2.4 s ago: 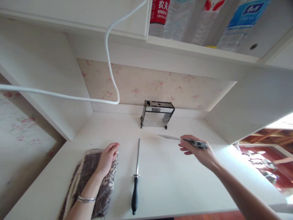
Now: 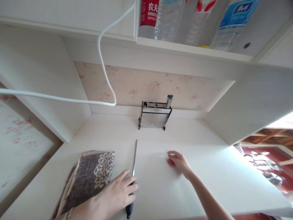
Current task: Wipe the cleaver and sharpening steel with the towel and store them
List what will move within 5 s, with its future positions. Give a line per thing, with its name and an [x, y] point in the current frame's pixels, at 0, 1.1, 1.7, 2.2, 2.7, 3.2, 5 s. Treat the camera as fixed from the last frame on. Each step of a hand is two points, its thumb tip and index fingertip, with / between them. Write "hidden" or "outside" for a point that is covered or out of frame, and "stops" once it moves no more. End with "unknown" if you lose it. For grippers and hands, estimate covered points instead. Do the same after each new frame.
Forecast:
black-handled sharpening steel: [133, 178] [157, 80] [160, 80] [159, 80] [161, 83] [159, 98] [163, 100]
gray-brown patterned towel: [89, 178] [89, 178] [89, 178] [89, 178] [89, 178] [110, 170] [187, 178]
left hand: [132, 196]/[134, 197] [160, 73]/[154, 71] [164, 73]/[158, 71] [162, 73]/[157, 71] [165, 79]/[160, 77] [162, 102]/[157, 101] unknown
right hand: [169, 152]/[168, 152] [176, 154]/[173, 155] [176, 153]/[173, 154] [175, 153]/[171, 154] [135, 179]/[132, 169] [109, 205]/[106, 200] [171, 106]/[170, 106]

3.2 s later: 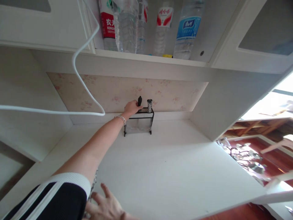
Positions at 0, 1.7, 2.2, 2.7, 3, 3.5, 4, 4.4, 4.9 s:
cleaver with dark handle: [150, 106] [153, 106] [180, 104] stops
black-handled sharpening steel: [140, 103] [143, 106] [171, 103] stops
gray-brown patterned towel: [93, 186] [174, 181] [174, 181] [174, 181] [172, 183] [189, 167] [189, 164] stops
metal knife rack with black frame: [139, 122] [142, 122] [168, 117] [169, 117] [168, 119] stops
right hand: outside [151, 110]/[151, 110] [178, 112]/[177, 108] unknown

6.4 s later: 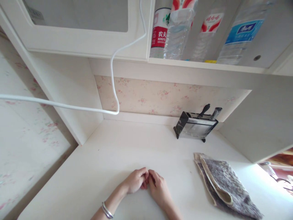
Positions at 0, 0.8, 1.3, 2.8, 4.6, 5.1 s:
cleaver with dark handle: [216, 114] [216, 114] [216, 114] [216, 114] [214, 114] [211, 119]
black-handled sharpening steel: [204, 111] [204, 111] [204, 111] [204, 111] [202, 112] [197, 115]
left hand: [147, 177]/[147, 179] [142, 181]/[144, 182] [141, 182]/[143, 184] [142, 176]/[144, 179] [183, 120]/[184, 118] [183, 129]/[181, 117]
right hand: [150, 176]/[146, 178] [149, 178]/[145, 180] [149, 179]/[145, 180] [149, 176]/[147, 178] [215, 122]/[212, 122] [212, 125]/[209, 125]

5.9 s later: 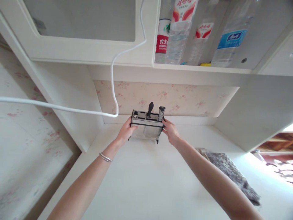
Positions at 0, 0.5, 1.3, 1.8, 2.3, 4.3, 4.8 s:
cleaver with dark handle: [161, 114] [162, 112] [164, 111] [164, 111] [164, 111] [165, 102] [178, 108]
black-handled sharpening steel: [150, 111] [151, 110] [154, 109] [154, 104] [155, 90] hidden [95, 182]
left hand: [137, 126]/[138, 116] [141, 125]/[141, 117] [149, 112]/[147, 109] [159, 99]/[156, 99] [157, 83]/[155, 81] unknown
right hand: [162, 121]/[160, 118] [163, 120]/[162, 116] [166, 145]/[164, 145] [167, 153]/[164, 154] [167, 153]/[164, 154] [169, 92]/[170, 91] [173, 112]/[171, 101]

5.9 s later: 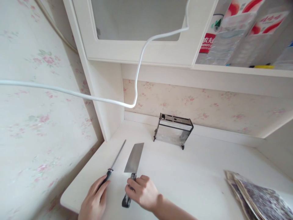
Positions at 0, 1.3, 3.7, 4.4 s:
black-handled sharpening steel: [110, 170] [111, 170] [112, 164] [112, 164]
gray-brown patterned towel: [256, 199] [256, 199] [256, 199] [263, 207]
metal knife rack with black frame: [173, 130] [173, 130] [140, 116] [141, 119]
left hand: [105, 190]/[109, 182] [107, 190]/[111, 182] [127, 115]/[127, 114] [130, 194]/[126, 194]
right hand: [130, 188]/[129, 189] [127, 198]/[126, 193] [156, 125]/[157, 120] [242, 208]/[246, 198]

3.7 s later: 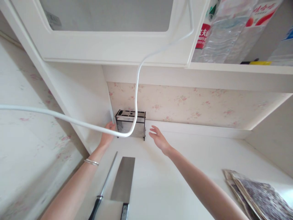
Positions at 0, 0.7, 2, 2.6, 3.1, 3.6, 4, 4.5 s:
cleaver with dark handle: [124, 186] [124, 190] [118, 177] [113, 176] stops
gray-brown patterned towel: [259, 198] [268, 211] [148, 198] [137, 193] [139, 194] stops
left hand: [115, 125]/[116, 123] outside [111, 210]/[114, 201] [104, 209]/[109, 200] [117, 218]/[116, 207] unknown
right hand: [150, 133]/[151, 127] [248, 216]/[249, 201] [133, 203]/[135, 181] [127, 194]/[127, 178] [163, 216]/outside [165, 219]/outside outside outside

